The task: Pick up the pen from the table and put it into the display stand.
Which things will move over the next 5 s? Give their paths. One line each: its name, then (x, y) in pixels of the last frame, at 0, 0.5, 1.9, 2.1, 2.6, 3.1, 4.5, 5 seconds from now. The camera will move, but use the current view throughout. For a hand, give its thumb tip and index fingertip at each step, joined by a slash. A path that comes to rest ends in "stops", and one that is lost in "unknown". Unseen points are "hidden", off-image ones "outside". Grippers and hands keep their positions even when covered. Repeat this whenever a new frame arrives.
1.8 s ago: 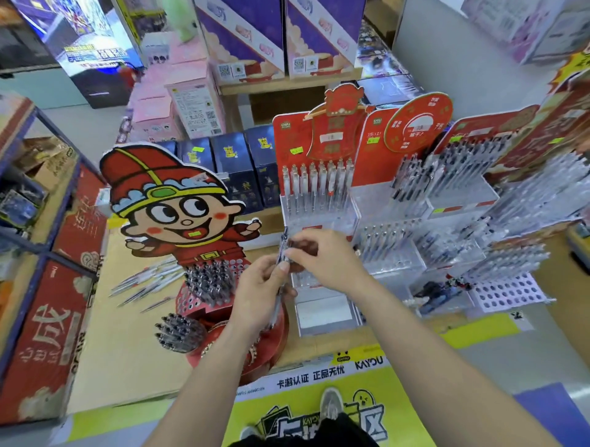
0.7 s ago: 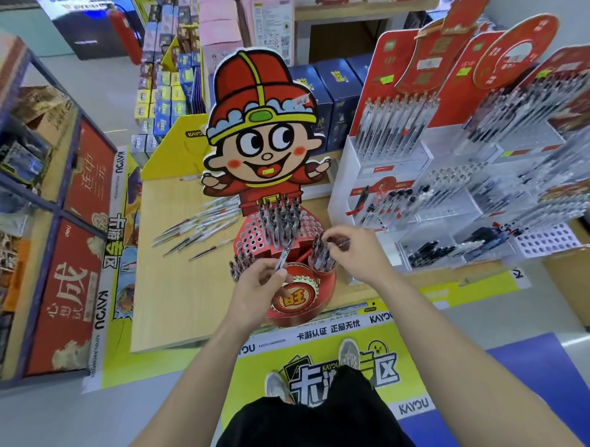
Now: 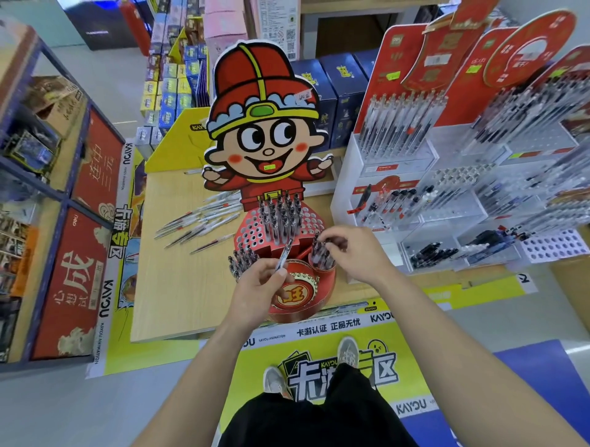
clear pen with black clip: (283, 257) (281, 256) (289, 262) (290, 257) (303, 244) (317, 210) (304, 217) hidden
left hand: (281, 270)/(286, 269) (278, 270)/(284, 268) (280, 272)/(287, 275) (281, 268)/(287, 269) (296, 250)/(303, 245) (277, 246)/(254, 219) (274, 239)/(256, 228) (220, 231)/(206, 214)
right hand: (330, 245)/(318, 242) (323, 251)/(314, 249) (320, 253)/(316, 241) (323, 244)/(323, 234) (308, 224)/(303, 220) (321, 193)/(315, 190) (306, 212)/(302, 206) (274, 192)/(275, 174)

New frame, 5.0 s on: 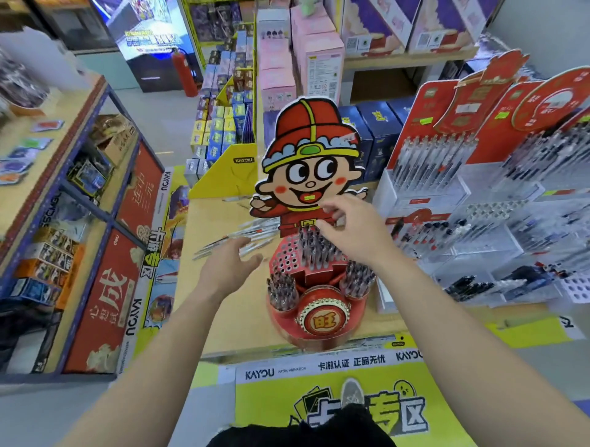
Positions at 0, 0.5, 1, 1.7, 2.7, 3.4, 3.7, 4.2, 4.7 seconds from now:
pile of loose pens: (247, 235) (247, 235) (247, 235) (243, 206) (245, 220) (248, 227) (238, 221) (233, 221) (239, 220)
left hand: (262, 254)/(249, 238) (186, 268)/(179, 243) (207, 268)/(204, 241) (222, 227)/(226, 204) (219, 233)/(229, 211) (222, 228)/(228, 208) (221, 228)/(227, 209) (223, 226)/(229, 209) (234, 229)/(242, 213)
right hand: (318, 220)/(318, 204) (213, 264)/(228, 241) (231, 270)/(253, 255) (241, 220)/(262, 210) (249, 200)/(271, 198) (267, 197)/(287, 197) (242, 203)/(263, 203) (238, 210)/(261, 207) (238, 234)/(262, 233)

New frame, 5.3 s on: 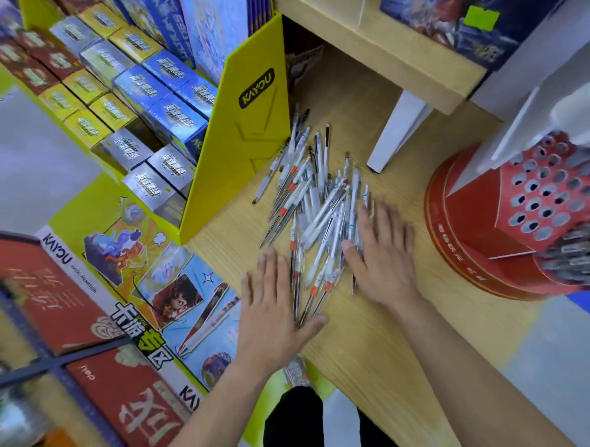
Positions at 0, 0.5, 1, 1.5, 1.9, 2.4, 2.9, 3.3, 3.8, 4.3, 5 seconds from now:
pile of loose pens: (315, 212) (321, 202) (316, 198) (317, 188) (314, 186) (319, 180) (328, 189) stops
bunch of clear pens: hidden hidden hidden hidden hidden (308, 214) (295, 214) (279, 221) (276, 218) (283, 247) (538, 345)
white gel pen: hidden hidden hidden hidden hidden hidden hidden hidden (313, 235) (362, 247) outside
left hand: (326, 312)/(278, 257) (350, 268)/(298, 218) (327, 242)/(290, 206) (314, 222)/(290, 194) (323, 216)/(285, 192) (332, 206)/(290, 180) (312, 198)/(292, 191) (293, 205)/(289, 206) (294, 206)/(283, 211) (301, 248)/(293, 253) (589, 358)/(544, 361)
right hand: (348, 238)/(366, 201) (357, 241)/(377, 205) (331, 234)/(353, 198) (340, 226)/(351, 192) (336, 226)/(350, 193) (338, 235)/(349, 200) (339, 233)/(350, 197) (310, 241)/(319, 225) (314, 239)/(318, 239) (363, 253)/(353, 259) outside

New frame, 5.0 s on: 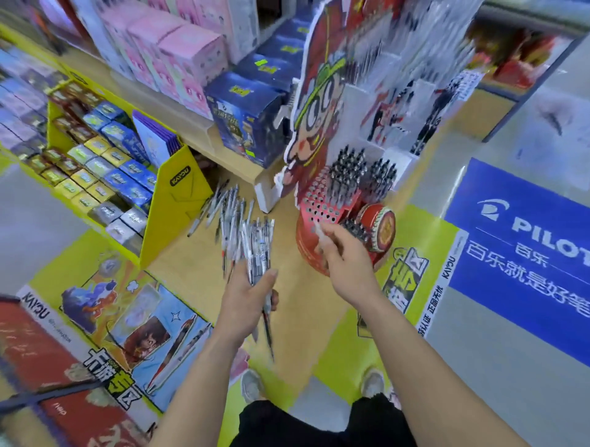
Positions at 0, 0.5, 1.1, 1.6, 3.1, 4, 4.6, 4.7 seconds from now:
bunch of clear pens: (258, 267) (386, 202) (385, 98) (373, 105) (383, 92) (381, 92) (371, 106) (370, 105)
white gel pen: (322, 236) (453, 137) (438, 33) (388, 25) hidden hidden hidden hidden
left hand: (273, 269)/(266, 275) (403, 195)/(399, 211) (395, 92)/(393, 88) (380, 98)/(374, 94) (392, 90)/(390, 86) (387, 88)/(382, 82) (378, 101)/(372, 99) (377, 101)/(372, 98)
right hand: (321, 234)/(312, 229) (459, 125)/(437, 129) (440, 13)/(435, 11) (391, 12)/(387, 2) (374, 45)/(366, 37) (389, 11)/(393, 5) (386, 11)/outside (384, 14)/(387, 1)

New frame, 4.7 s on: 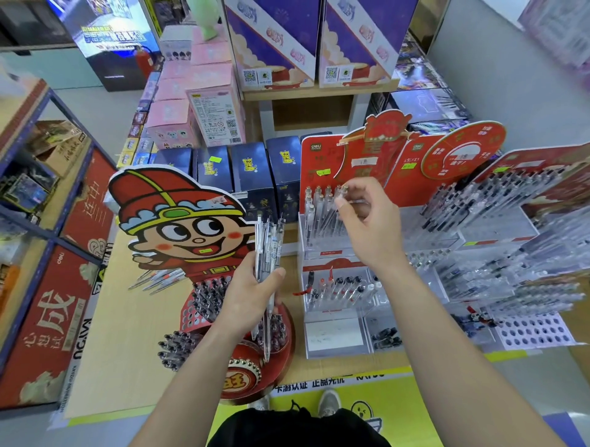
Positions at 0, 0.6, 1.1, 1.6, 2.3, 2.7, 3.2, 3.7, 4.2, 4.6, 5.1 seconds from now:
bunch of clear pens: (267, 265) (267, 267) (267, 266) (279, 272) (267, 294) (205, 335) (162, 344) (171, 344) (174, 346) (177, 344) (171, 347)
clear pen with black clip: hidden hidden hidden hidden (295, 260) (281, 273) (242, 298) (245, 293) (254, 291) (248, 293) (243, 294)
left hand: (282, 267)/(278, 260) (281, 269)/(278, 260) (283, 267)/(279, 260) (293, 275)/(292, 267) (285, 298)/(280, 286) (224, 335)/(219, 331) (181, 345)/(175, 342) (188, 345)/(183, 341) (192, 347)/(187, 341) (194, 344)/(190, 341) (189, 346)/(184, 341)
right hand: (338, 198)/(341, 189) (310, 215)/(316, 207) (321, 213)/(319, 204) (317, 219)/(322, 207) (303, 226)/(296, 218) (285, 249)/(284, 234) (249, 286)/(243, 275) (250, 286)/(244, 278) (261, 283)/(254, 277) (248, 284)/(243, 279) (244, 285)/(238, 280)

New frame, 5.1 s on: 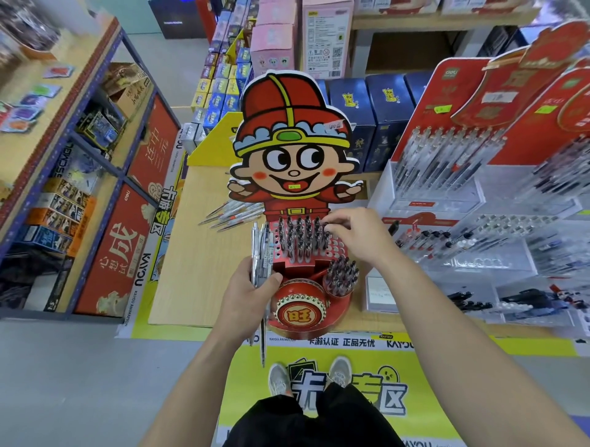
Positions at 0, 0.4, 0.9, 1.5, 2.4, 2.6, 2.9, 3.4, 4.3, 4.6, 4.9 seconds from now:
bunch of clear pens: (262, 269) (284, 265) (305, 261) (307, 251) (550, 289) outside outside outside outside outside outside
frosted white pen: hidden hidden hidden (347, 225) outside outside outside outside hidden hidden hidden
left hand: (278, 271)/(273, 266) (300, 268)/(298, 259) (324, 266)/(320, 255) (327, 251)/(323, 242) (566, 302)/(566, 293) outside outside outside outside outside outside
right hand: (327, 226)/(320, 221) (328, 219)/(325, 210) (317, 235)/(320, 219) (351, 198)/(358, 180) outside outside outside outside outside outside outside

